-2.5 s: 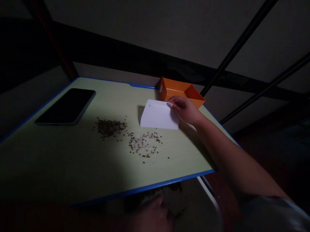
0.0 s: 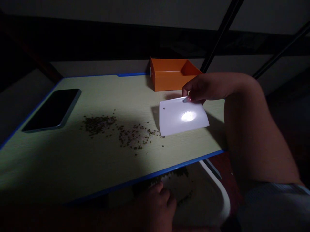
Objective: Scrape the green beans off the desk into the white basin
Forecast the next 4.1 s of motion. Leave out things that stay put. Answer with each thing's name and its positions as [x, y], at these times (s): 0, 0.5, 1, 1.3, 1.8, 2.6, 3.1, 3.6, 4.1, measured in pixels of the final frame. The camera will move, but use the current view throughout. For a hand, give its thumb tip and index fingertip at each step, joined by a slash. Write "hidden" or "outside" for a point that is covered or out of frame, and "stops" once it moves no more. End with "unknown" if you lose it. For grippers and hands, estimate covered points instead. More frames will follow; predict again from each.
left hand: [179, 219]/[173, 208] [178, 217]/[174, 206] [179, 214]/[173, 205] [172, 214]/[169, 204] unknown

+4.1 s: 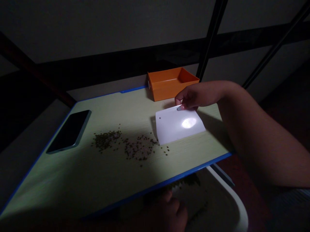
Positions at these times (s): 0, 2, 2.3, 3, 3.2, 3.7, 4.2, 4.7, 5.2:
white plastic scraper: [179, 124] [177, 127] [179, 131] [178, 137] [178, 140] [178, 148] [178, 151] [177, 154] [175, 154]
left hand: [185, 225]/[177, 225] outside/[188, 219] outside/[212, 230] outside outside outside outside stops
right hand: [180, 112]/[183, 111] [178, 113]/[183, 113] [179, 118]/[183, 117] [180, 127]/[185, 123] [180, 129]/[185, 125] [179, 136]/[185, 131] [180, 139]/[185, 133] [179, 137]/[184, 133] [178, 140]/[182, 135]

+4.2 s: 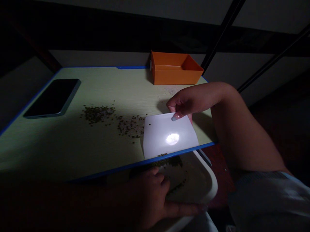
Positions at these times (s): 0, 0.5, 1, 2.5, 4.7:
white plastic scraper: [170, 135] [168, 137] [166, 136] [166, 138] [142, 111]
scattered green beans: [132, 127] [132, 127] [130, 127] [129, 126] [129, 133]
left hand: [171, 208]/[203, 210] [172, 209]/[205, 210] [171, 208]/[203, 209] [171, 208]/[203, 209] [160, 189]/[161, 186]
right hand: [173, 124]/[179, 119] [173, 122]/[178, 118] [172, 125]/[176, 120] [173, 129]/[177, 122] [148, 97]/[156, 102]

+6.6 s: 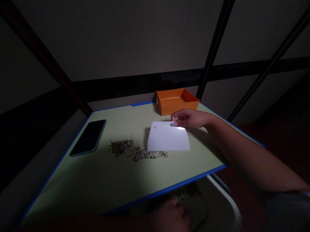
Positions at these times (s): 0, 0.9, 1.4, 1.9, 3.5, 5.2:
white plastic scraper: [169, 136] [169, 141] [170, 144] [170, 143] [173, 142] [185, 142]
right hand: [171, 128]/[177, 127] [173, 132]/[178, 131] [172, 135]/[177, 133] [173, 133]/[178, 132] [175, 132]/[181, 130] [184, 131]/[191, 128]

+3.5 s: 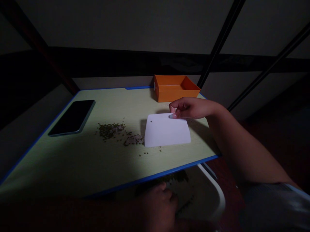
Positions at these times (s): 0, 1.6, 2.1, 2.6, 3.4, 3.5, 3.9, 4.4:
white plastic scraper: [167, 130] [179, 131] [180, 132] [183, 133] [178, 134] [177, 136] [175, 134] [167, 133]
left hand: [181, 219]/[175, 212] outside/[213, 227] [188, 219]/[183, 215] [189, 228]/[180, 206] outside/[210, 225] outside/[202, 217] outside/[212, 227] [182, 230]/[185, 216]
right hand: [171, 119]/[177, 118] [180, 119]/[187, 117] [180, 120]/[188, 118] [182, 120]/[189, 118] [179, 122]/[187, 120] [178, 123]/[185, 120] [176, 123]/[184, 120] [171, 124]/[179, 121]

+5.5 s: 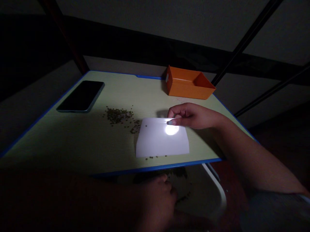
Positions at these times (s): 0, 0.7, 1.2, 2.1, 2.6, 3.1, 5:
white plastic scraper: [162, 137] [165, 145] [167, 144] [168, 144] [168, 143] [171, 106] [167, 122]
scattered green beans: [136, 128] [137, 130] [137, 129] [137, 129] [138, 129] [138, 129] [147, 137]
left hand: [179, 211]/[172, 204] [171, 225]/[190, 220] [173, 224]/[201, 219] [174, 228]/[202, 221] [171, 229]/[189, 218] [176, 211]/[174, 208] [176, 205]/[177, 208]
right hand: [169, 126]/[173, 126] [171, 133]/[178, 134] [174, 133]/[183, 134] [175, 132]/[184, 135] [176, 130]/[185, 131] [182, 97]/[187, 104] [175, 113]/[184, 116]

